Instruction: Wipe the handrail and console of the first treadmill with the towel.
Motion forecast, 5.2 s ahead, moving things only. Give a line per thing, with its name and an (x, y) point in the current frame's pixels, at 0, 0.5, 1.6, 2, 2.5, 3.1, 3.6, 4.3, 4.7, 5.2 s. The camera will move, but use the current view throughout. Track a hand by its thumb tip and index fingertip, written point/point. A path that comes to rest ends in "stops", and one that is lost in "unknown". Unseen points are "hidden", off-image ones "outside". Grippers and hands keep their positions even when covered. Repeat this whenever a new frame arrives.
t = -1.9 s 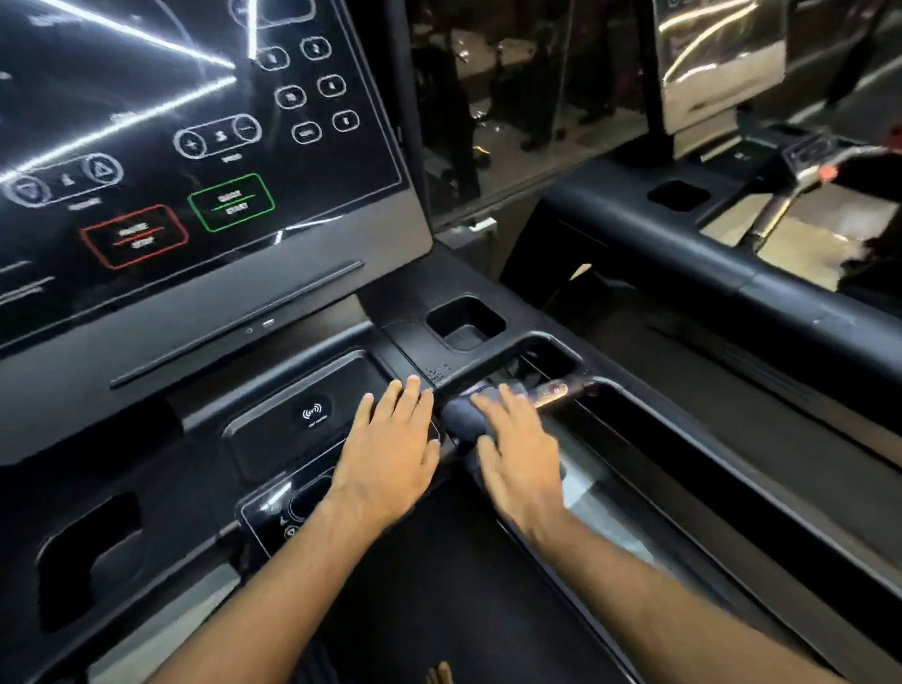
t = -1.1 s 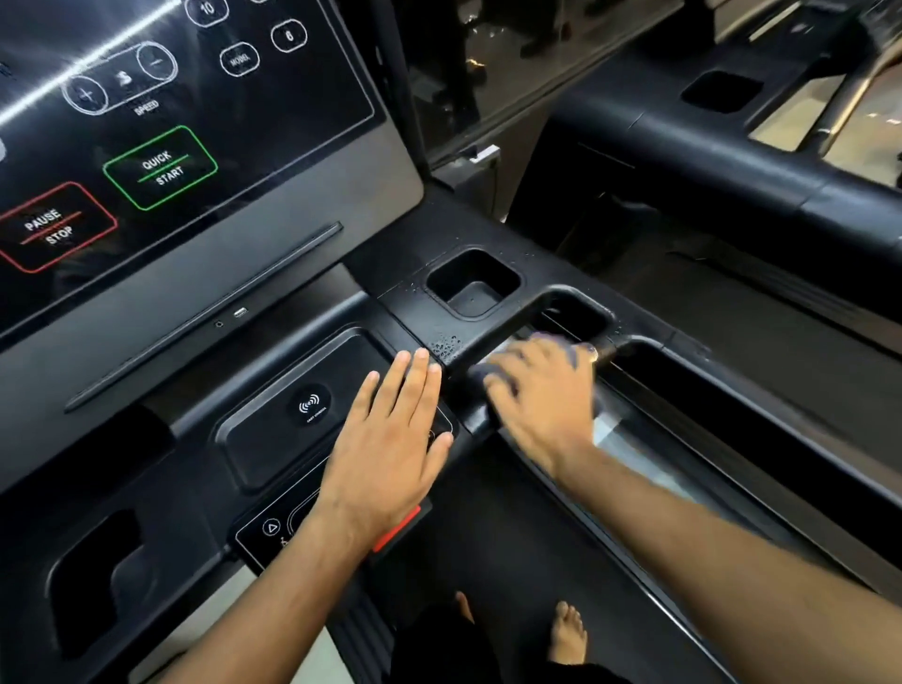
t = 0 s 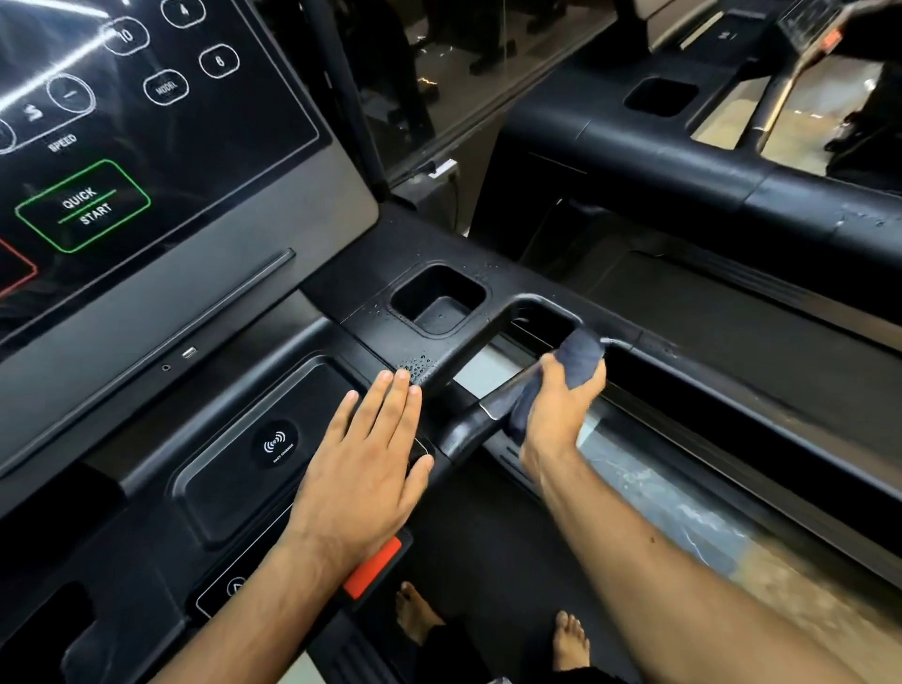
dark blue-grey towel: (561, 372) (497, 430) (541, 369) (523, 387) (548, 395) (498, 435) (449, 419) (355, 336) (356, 302) (364, 349)
left hand: (422, 455)/(404, 388) (418, 460)/(403, 394) (414, 462)/(395, 394) (414, 463)/(398, 396) (413, 466)/(400, 398) (409, 469)/(396, 402) (379, 445)/(352, 383) (313, 366)/(299, 325) (334, 375)/(309, 336) (338, 371)/(314, 332)
right hand: (555, 354)/(596, 355) (511, 398)/(516, 401) (455, 378)/(479, 381) (452, 391)/(488, 393) (550, 368)/(547, 366) (500, 387)/(507, 399) (443, 448)/(454, 373) (339, 368)/(346, 312) (340, 340)/(339, 299) (368, 363)/(353, 319)

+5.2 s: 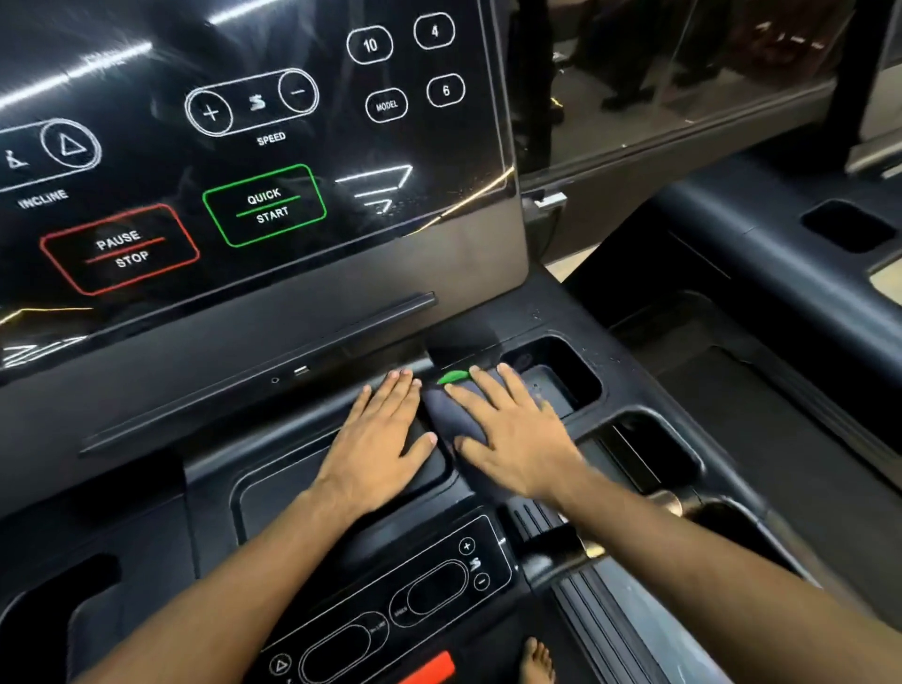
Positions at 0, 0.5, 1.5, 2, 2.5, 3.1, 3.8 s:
dark blue-grey towel: (462, 410) (520, 399) (598, 369) (578, 339) (547, 298) (485, 336) (496, 253)
left hand: (435, 434)/(416, 373) (448, 435)/(438, 372) (487, 427)/(481, 365) (513, 405)/(501, 350) (508, 402)/(489, 348) (491, 393)/(472, 347) (502, 376)/(482, 338)
right hand: (463, 429)/(460, 374) (488, 419)/(522, 376) (600, 360)/(643, 354) (565, 353)/(591, 326) (553, 297)/(558, 276) (488, 312)/(471, 282) (494, 254)/(493, 231)

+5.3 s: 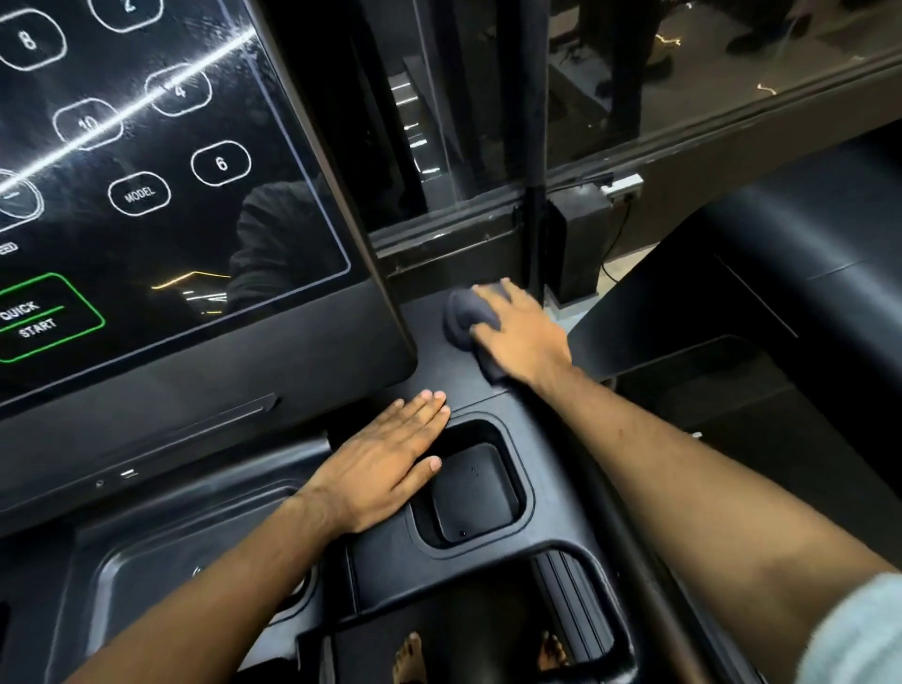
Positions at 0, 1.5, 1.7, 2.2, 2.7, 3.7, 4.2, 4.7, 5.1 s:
dark blue-grey towel: (475, 322) (422, 439) (420, 449) (428, 496) (491, 430) (498, 501) (447, 448) (418, 481) (460, 520)
left hand: (438, 457)/(448, 403) (360, 486)/(375, 429) (341, 503)/(369, 434) (347, 500)/(376, 434) (349, 497)/(379, 433) (348, 498)/(377, 434) (350, 493)/(376, 434) stops
right hand: (488, 315)/(492, 283) (404, 461)/(452, 438) (377, 482)/(463, 429) (452, 526)/(446, 517) (488, 467)/(471, 464) (487, 530)/(486, 512) (434, 488)/(446, 414) (441, 527)/(425, 519) (497, 531)/(483, 524)

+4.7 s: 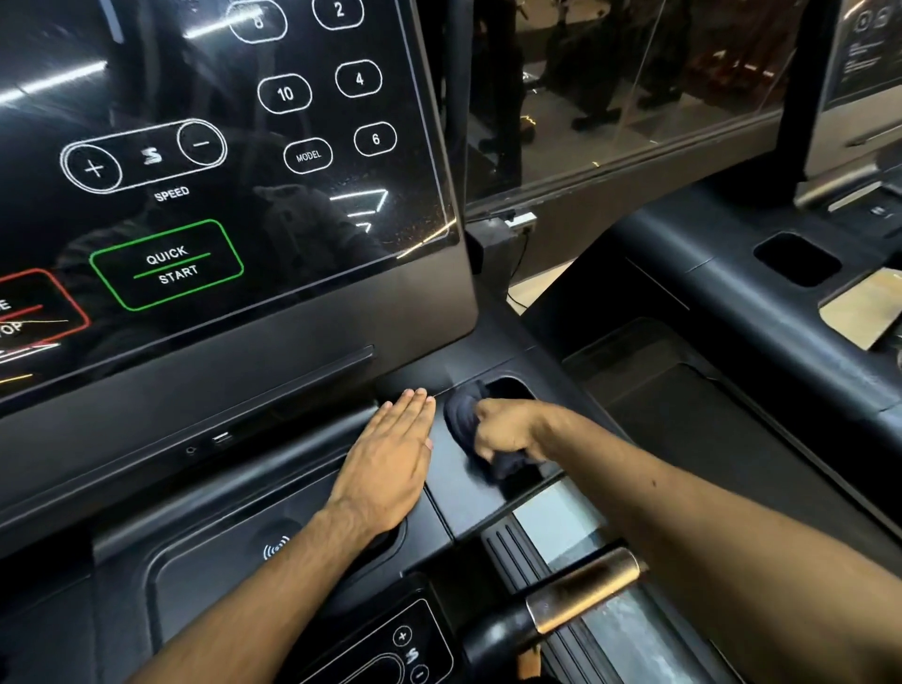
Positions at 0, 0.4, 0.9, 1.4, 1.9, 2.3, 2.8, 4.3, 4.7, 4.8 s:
dark blue-grey towel: (476, 423) (507, 455) (491, 398) (534, 387) (507, 460) (527, 509) (496, 518) (572, 475) (625, 493) (628, 488)
left hand: (426, 435)/(426, 397) (429, 435)/(429, 395) (433, 441)/(431, 393) (436, 452)/(434, 399) (436, 464)/(439, 410) (440, 458)/(457, 418) (450, 478)/(465, 430) (470, 484)/(493, 440) stops
right hand: (500, 458)/(490, 450) (542, 453)/(525, 455) (503, 423)/(473, 438) (517, 435)/(509, 418) (514, 447)/(502, 451) (501, 516)/(542, 501) (472, 501)/(515, 507) (542, 496)/(557, 481) (602, 480)/(612, 484) (600, 464)/(619, 504)

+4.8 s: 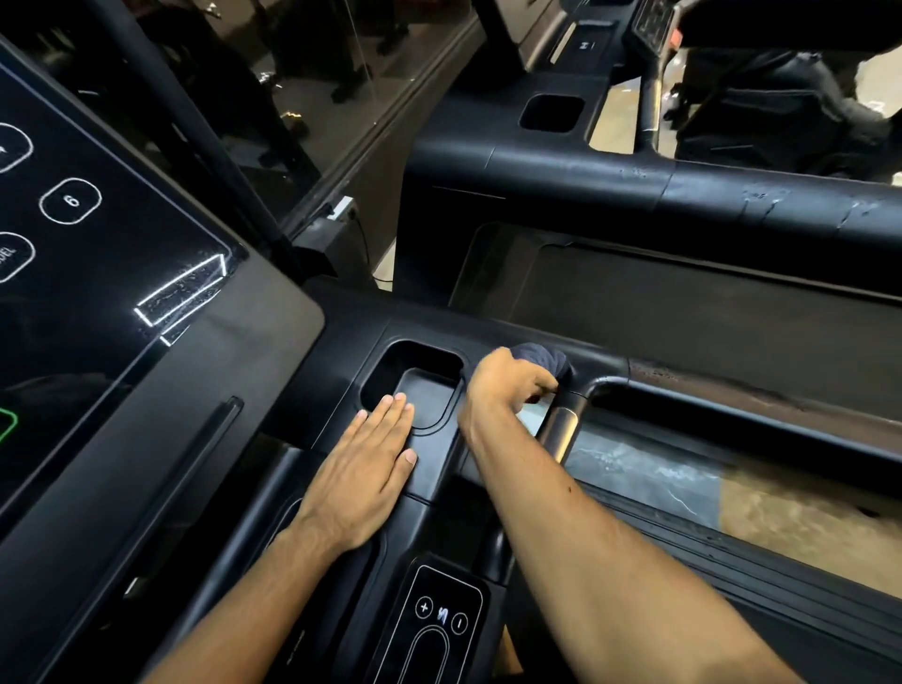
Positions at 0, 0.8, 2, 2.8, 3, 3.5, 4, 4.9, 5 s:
dark blue-grey towel: (536, 364) (449, 281) (372, 295) (342, 278) (353, 280) (375, 285) (441, 309) (508, 310) (534, 320)
left hand: (409, 448)/(408, 399) (397, 403)/(384, 360) (373, 311)/(343, 297) (372, 307)/(343, 290) (373, 306)/(344, 288) (382, 308)/(352, 290) (391, 311)/(362, 294) (434, 319)/(416, 296) (443, 321)/(425, 298)
right hand: (504, 361)/(539, 381) (456, 311)/(440, 251) (366, 307)/(351, 290) (338, 275)/(330, 269) (342, 273)/(334, 270) (376, 297)/(360, 283) (408, 288)/(404, 292) (500, 316)/(511, 305) (499, 325)/(512, 310)

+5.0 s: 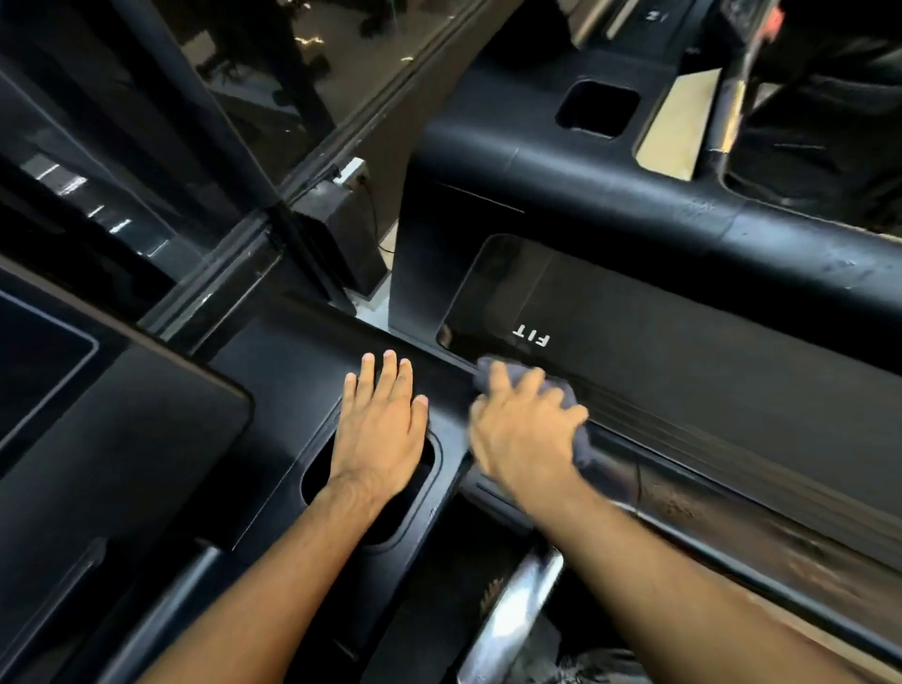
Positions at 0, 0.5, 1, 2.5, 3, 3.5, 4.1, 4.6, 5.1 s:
dark blue-grey towel: (533, 398) (576, 424) (610, 458) (901, 586) outside outside outside outside outside
left hand: (419, 391)/(402, 353) (471, 421)/(463, 376) (537, 456)/(532, 406) (704, 543)/(689, 474) (746, 568)/(730, 495) (818, 615)/(788, 526) outside/(867, 563) outside outside
right hand: (488, 401)/(509, 376) (560, 433)/(575, 408) (573, 469)/(585, 440) (770, 534)/(779, 510) (898, 588)/(897, 552) (876, 618)/(881, 582) outside outside outside

